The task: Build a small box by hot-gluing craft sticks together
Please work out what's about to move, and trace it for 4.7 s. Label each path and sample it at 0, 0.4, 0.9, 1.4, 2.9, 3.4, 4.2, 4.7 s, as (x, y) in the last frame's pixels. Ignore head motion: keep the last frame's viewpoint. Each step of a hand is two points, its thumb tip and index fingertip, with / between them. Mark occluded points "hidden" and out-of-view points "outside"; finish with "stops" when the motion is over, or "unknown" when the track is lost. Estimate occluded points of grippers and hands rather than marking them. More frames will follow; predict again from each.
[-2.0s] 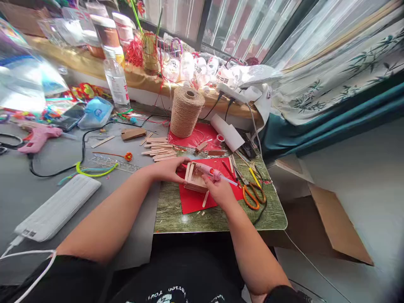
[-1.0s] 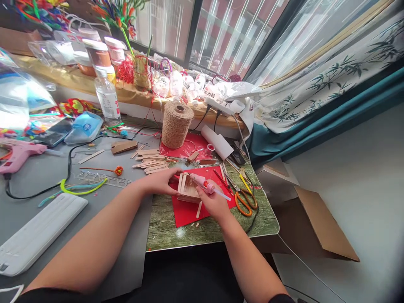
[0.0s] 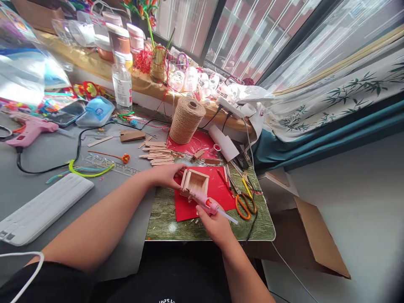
small light pink glue gun with red label: (207, 203) (206, 203) (207, 204) (206, 204) (233, 188) stops
left hand: (184, 192)/(193, 173) (183, 193)/(192, 172) (183, 192)/(192, 172) (183, 192)/(191, 173) (189, 190)/(197, 167) (188, 192)/(196, 166) (191, 193)/(197, 167) (191, 193)/(196, 169)
right hand: (198, 206)/(196, 198) (198, 207)/(195, 203) (198, 207)/(195, 202) (198, 207)/(196, 207) (228, 188)/(226, 189) stops

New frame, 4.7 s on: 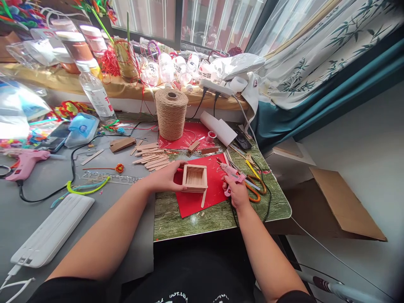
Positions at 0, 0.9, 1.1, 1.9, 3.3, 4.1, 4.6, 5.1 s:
square craft-stick box: (195, 178) (194, 178) (193, 177) (187, 175) (186, 178) (189, 178) stops
single wooden craft stick: (204, 199) (204, 199) (204, 199) (204, 199) (194, 179) stops
left hand: (187, 189)/(189, 164) (187, 189)/(189, 164) (186, 189)/(190, 162) (178, 184)/(184, 160) (191, 188)/(197, 169) (192, 189)/(196, 181) stops

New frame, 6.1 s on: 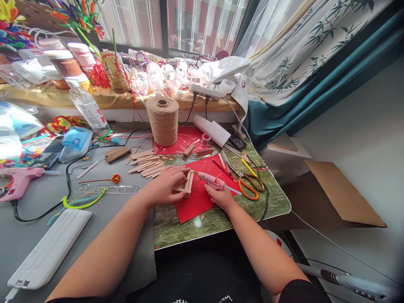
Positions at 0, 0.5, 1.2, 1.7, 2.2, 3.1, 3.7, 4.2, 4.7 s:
small light pink glue gun with red label: hidden (212, 181) (212, 182) (213, 183) (213, 186) (212, 194) stops
left hand: (185, 193)/(185, 186) (185, 193)/(186, 186) (184, 193)/(186, 187) (184, 193)/(187, 186) (185, 193)/(187, 185) (186, 193)/(187, 184) (186, 193)/(187, 185) (186, 193)/(186, 186) (186, 193)/(190, 179)

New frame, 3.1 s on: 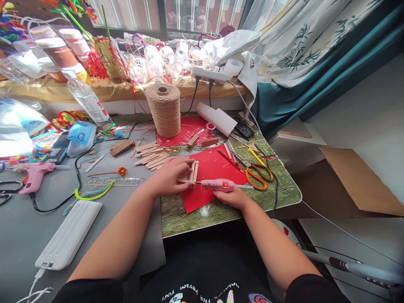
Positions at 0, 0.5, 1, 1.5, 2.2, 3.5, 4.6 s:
small light pink glue gun with red label: (218, 184) (219, 184) (219, 183) (218, 181) (225, 174) (229, 168) (231, 168)
left hand: (190, 184)/(192, 175) (190, 184)/(191, 176) (191, 184)/(190, 177) (191, 184)/(194, 170) (189, 181)/(193, 162) (196, 184)/(200, 160) (195, 184)/(201, 163)
right hand: (212, 193)/(204, 184) (214, 192)/(205, 185) (213, 191)/(204, 184) (214, 189)/(207, 187) (220, 178)/(217, 178) (225, 171)/(224, 174) (225, 171)/(223, 173)

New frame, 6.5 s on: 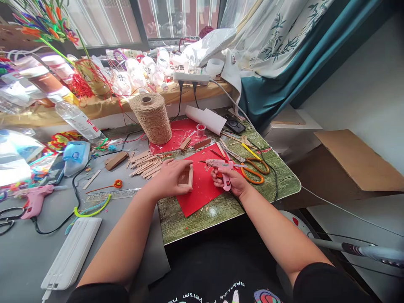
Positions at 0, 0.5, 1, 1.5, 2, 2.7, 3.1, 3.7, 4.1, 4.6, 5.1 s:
square craft-stick box: (185, 178) (178, 179) (178, 179) (178, 179) (178, 172) (177, 168) (177, 168) (178, 169) (178, 169) (184, 155) (186, 158)
left hand: (192, 189)/(194, 164) (163, 156)/(159, 164) (174, 167)/(172, 169) (176, 174)/(171, 173) (171, 166)/(172, 167) (170, 179)/(174, 157) (170, 179)/(173, 160) (170, 182)/(177, 165) (170, 180)/(177, 169) (173, 163)/(176, 158) (177, 161)/(177, 168)
right hand: (218, 170)/(217, 173) (219, 169)/(217, 173) (216, 171)/(216, 167) (228, 181)/(231, 174) (189, 171)/(190, 160) (187, 175)/(190, 156) (186, 176)/(188, 158) (187, 184)/(187, 160) (189, 179)/(184, 160) (193, 167)/(190, 159) (195, 164)/(192, 163)

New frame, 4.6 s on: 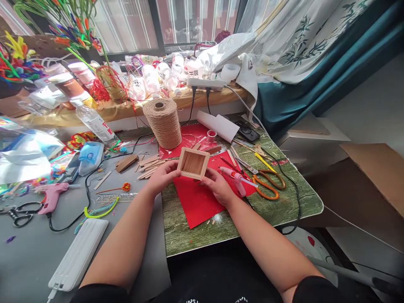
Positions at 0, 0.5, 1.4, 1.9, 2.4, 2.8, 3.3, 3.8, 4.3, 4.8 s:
left hand: (182, 172)/(185, 165) (186, 170)/(186, 176) (183, 178)/(189, 172) (182, 179)/(187, 174) (181, 181)/(189, 171) (183, 178)/(189, 170) (183, 180)/(188, 174) (181, 180)/(188, 174) (182, 179)/(188, 174) (182, 171)/(188, 164)
right hand: (202, 178)/(199, 168) (204, 174)/(201, 172) (205, 174)/(201, 169) (202, 177)/(200, 170) (200, 181)/(201, 167) (197, 181)/(201, 168) (196, 183)/(199, 167) (196, 182)/(199, 167) (197, 182)/(199, 167) (201, 177)/(204, 159)

